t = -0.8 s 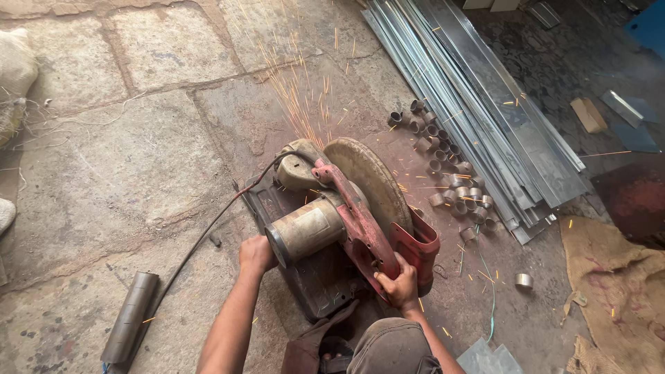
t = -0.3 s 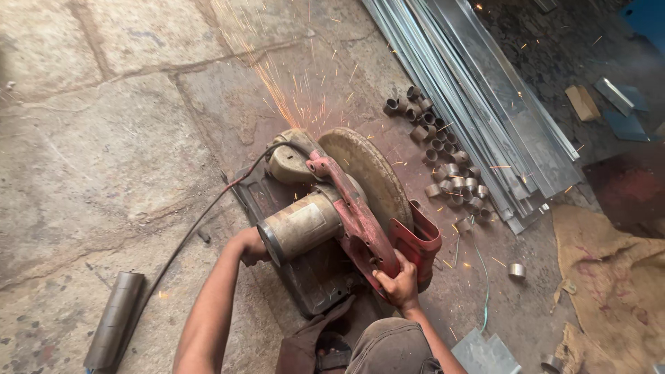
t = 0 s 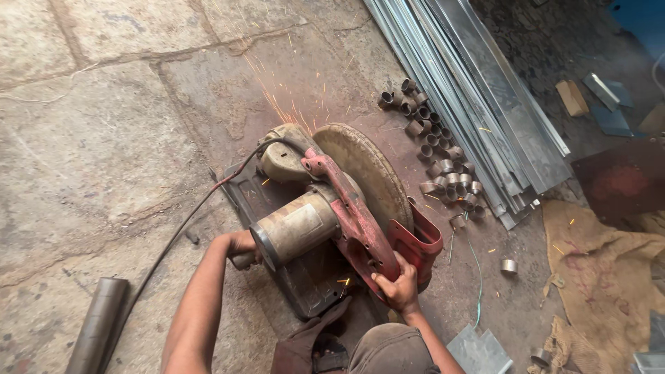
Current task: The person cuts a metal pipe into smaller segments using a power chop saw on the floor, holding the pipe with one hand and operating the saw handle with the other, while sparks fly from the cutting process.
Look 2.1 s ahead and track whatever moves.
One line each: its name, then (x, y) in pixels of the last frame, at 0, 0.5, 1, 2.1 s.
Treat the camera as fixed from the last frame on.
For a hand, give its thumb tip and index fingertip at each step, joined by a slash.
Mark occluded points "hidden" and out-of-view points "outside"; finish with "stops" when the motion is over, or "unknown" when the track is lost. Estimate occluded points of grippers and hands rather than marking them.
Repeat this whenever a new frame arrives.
red-handled chop saw: (327, 213) (332, 213) (333, 179) (334, 159)
shiny steel pipe: (247, 260) (251, 259) (295, 221) (274, 253)
left hand: (263, 258)/(264, 257) (262, 256)/(264, 260) (262, 251)/(252, 237) (233, 289)/(231, 274)
right hand: (377, 274)/(377, 258) (379, 272)/(382, 252) (374, 174)/(373, 157) (359, 121)/(367, 111)

